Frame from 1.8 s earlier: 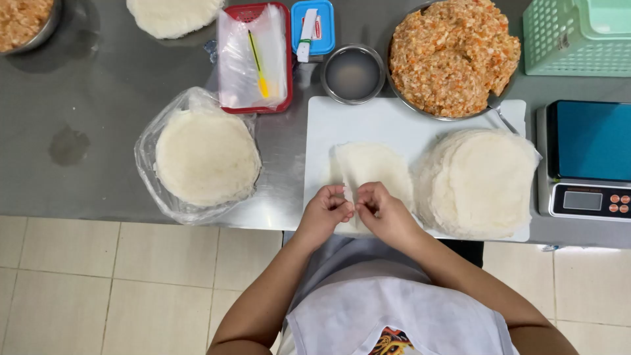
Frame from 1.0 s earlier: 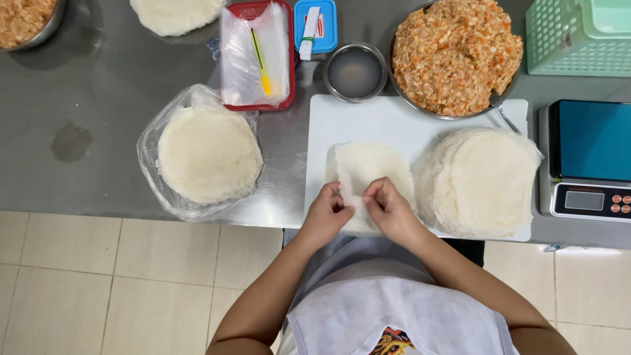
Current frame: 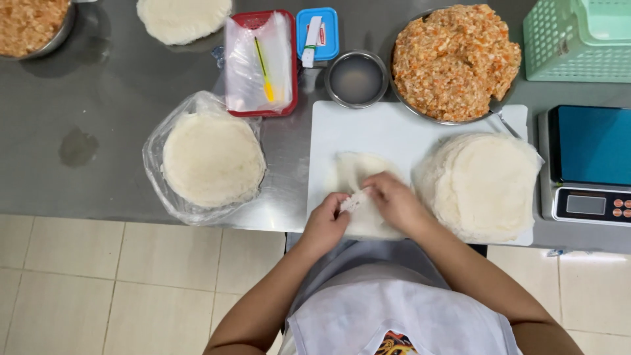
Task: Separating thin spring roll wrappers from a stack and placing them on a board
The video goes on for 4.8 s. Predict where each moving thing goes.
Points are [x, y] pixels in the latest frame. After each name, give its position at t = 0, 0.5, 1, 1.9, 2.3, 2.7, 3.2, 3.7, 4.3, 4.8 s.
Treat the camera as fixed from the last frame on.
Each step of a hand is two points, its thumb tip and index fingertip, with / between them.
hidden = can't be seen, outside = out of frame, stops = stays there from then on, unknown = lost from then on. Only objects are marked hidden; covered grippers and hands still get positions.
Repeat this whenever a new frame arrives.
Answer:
thin round spring roll wrapper: [365, 195] [364, 200] [360, 205] [364, 190] [473, 167] [364, 190] [486, 186] stops
thin round spring roll wrapper: hidden hidden hidden [365, 213] [365, 213] [365, 213] [365, 213] [354, 187] stops
left hand: [348, 213]/[349, 198] [348, 203]/[350, 194] [337, 192]/[338, 188] [315, 170]/[319, 173] [268, 165]/[259, 173] [342, 185]/[358, 173] [332, 197]/[320, 190] [321, 189]/[314, 181] [331, 211]/[329, 200] [345, 214]/[335, 199]
right hand: [369, 190]/[364, 182] [356, 205]/[358, 201] [371, 188]/[368, 184] [412, 160]/[409, 157] [490, 142]/[471, 139] [360, 197]/[365, 191] [529, 173]/[534, 174] [373, 201]/[369, 196] [345, 213]/[340, 202] [355, 210]/[354, 196]

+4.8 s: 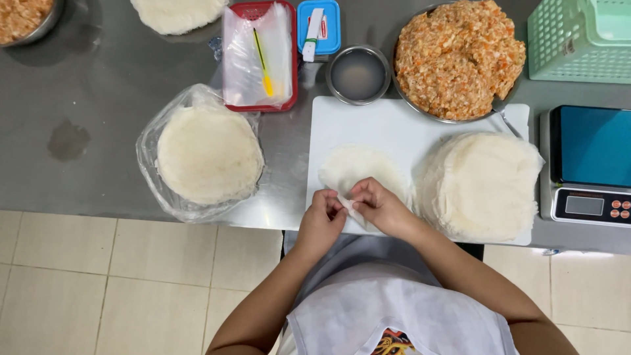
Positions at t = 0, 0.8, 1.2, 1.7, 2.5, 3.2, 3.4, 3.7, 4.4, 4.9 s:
thin round spring roll wrapper: [365, 183] [365, 184] [364, 185] [362, 187] [359, 186] [354, 185] [356, 193] [357, 200] [361, 204] [379, 184]
left hand: [345, 212]/[334, 196] [342, 217]/[334, 196] [344, 215]/[334, 197] [340, 215]/[334, 197] [342, 214]/[329, 195] [334, 220]/[328, 196] [336, 208]/[323, 181] [343, 208]/[336, 188] [336, 186]/[336, 183] [291, 170]/[298, 179]
right hand: [355, 208]/[354, 193] [349, 213]/[352, 200] [349, 214]/[350, 203] [353, 212]/[354, 199] [360, 199]/[362, 188] [368, 190]/[362, 171] [354, 204]/[340, 191] [352, 195]/[348, 188] [372, 185]/[365, 174] [450, 145]/[441, 142]

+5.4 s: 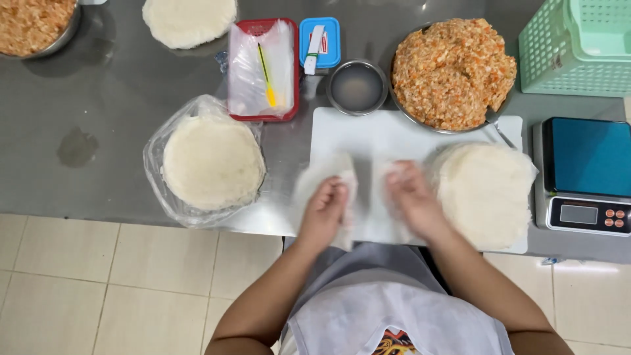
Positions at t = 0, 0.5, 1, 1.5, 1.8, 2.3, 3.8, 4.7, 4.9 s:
wrapper stack in clear plastic bag: [211, 162] [211, 162] [211, 162] [211, 162] [211, 162] [205, 159] [243, 183] [268, 188] [270, 191]
thin round spring roll wrapper: [392, 200] [392, 180] [483, 195] stops
small batch of round wrappers: hidden hidden hidden hidden hidden hidden [247, 183] [258, 175] [232, 179]
left hand: [340, 189]/[342, 182] [288, 179]/[303, 156] [258, 194]/[242, 170] [254, 179]/[236, 161] [254, 191]/[235, 163] [238, 177]/[234, 167] [244, 201]/[249, 205] [257, 198]/[250, 211] [214, 187]/[214, 187]
right hand: [391, 178]/[392, 173] [437, 168]/[439, 163] [529, 181]/[547, 173] [354, 230]/[349, 220] [358, 222]/[354, 220] [359, 223]/[355, 221] [357, 222]/[354, 221] [316, 224]/[304, 215] [316, 226]/[302, 215]

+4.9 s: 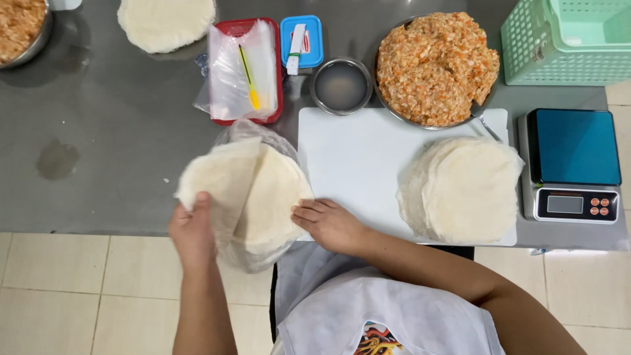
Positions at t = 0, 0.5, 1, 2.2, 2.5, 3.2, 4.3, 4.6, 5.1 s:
wrapper stack in clear plastic bag: [258, 195] [257, 194] [172, 176] stops
small batch of round wrappers: [219, 185] [140, 180] [322, 185] [345, 193] [341, 211] [346, 192] [338, 201] [347, 197] [342, 216]
left hand: [201, 194]/[201, 194] [106, 194]/[94, 181] [314, 231]/[326, 216] [308, 191]/[310, 183] [306, 186]/[320, 182] [290, 208]/[302, 216] [318, 223]/[320, 197] [327, 202]/[318, 189] [330, 208]/[334, 194]
right hand: [307, 228]/[292, 218] [308, 227]/[291, 218] [341, 207]/[330, 180] [367, 200]/[373, 182] [344, 198]/[355, 189] [389, 151]/[385, 150] [381, 165]/[373, 164] [382, 174]/[373, 173] [370, 182]/[365, 167]

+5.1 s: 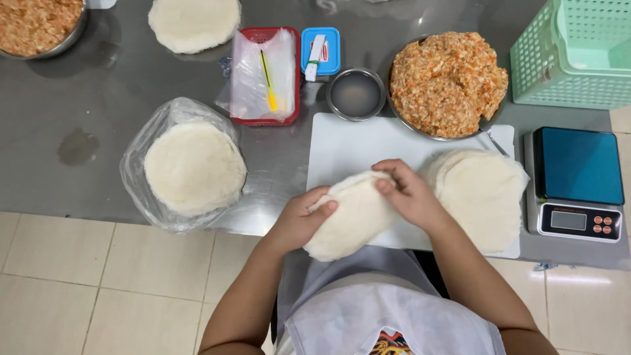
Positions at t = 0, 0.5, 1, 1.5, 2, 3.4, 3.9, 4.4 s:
small batch of round wrappers: [351, 214] [352, 219] [371, 198] [363, 216] [352, 171] [412, 146] [361, 191] [358, 179]
left hand: [340, 204]/[344, 192] [334, 180]/[337, 194] [353, 192]/[357, 181] [329, 182]/[345, 177] [334, 199]/[337, 198] [210, 180]/[212, 176] [335, 179]/[341, 179] [344, 218]/[341, 204]
right hand: [379, 182]/[375, 168] [344, 205]/[347, 204] [402, 150]/[396, 145] [351, 183]/[354, 177] [356, 206]/[353, 199] [437, 174]/[438, 173] [394, 193]/[391, 187] [345, 225]/[346, 208]

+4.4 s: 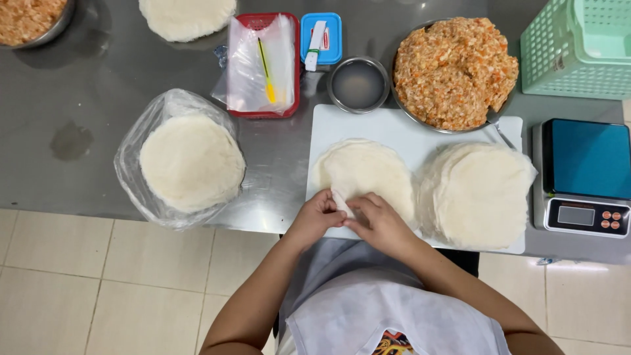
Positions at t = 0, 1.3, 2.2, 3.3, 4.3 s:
thin round spring roll wrapper: [359, 187] [360, 186] [375, 196] [475, 192] [482, 194]
left hand: [345, 215]/[342, 200] [351, 219]/[345, 188] [352, 192]/[352, 174] [330, 171]/[342, 184] [363, 208]/[354, 184]
right hand: [347, 223]/[348, 206] [360, 204]/[363, 194] [367, 196]/[364, 183] [521, 174]/[541, 173] [370, 202]/[372, 187]

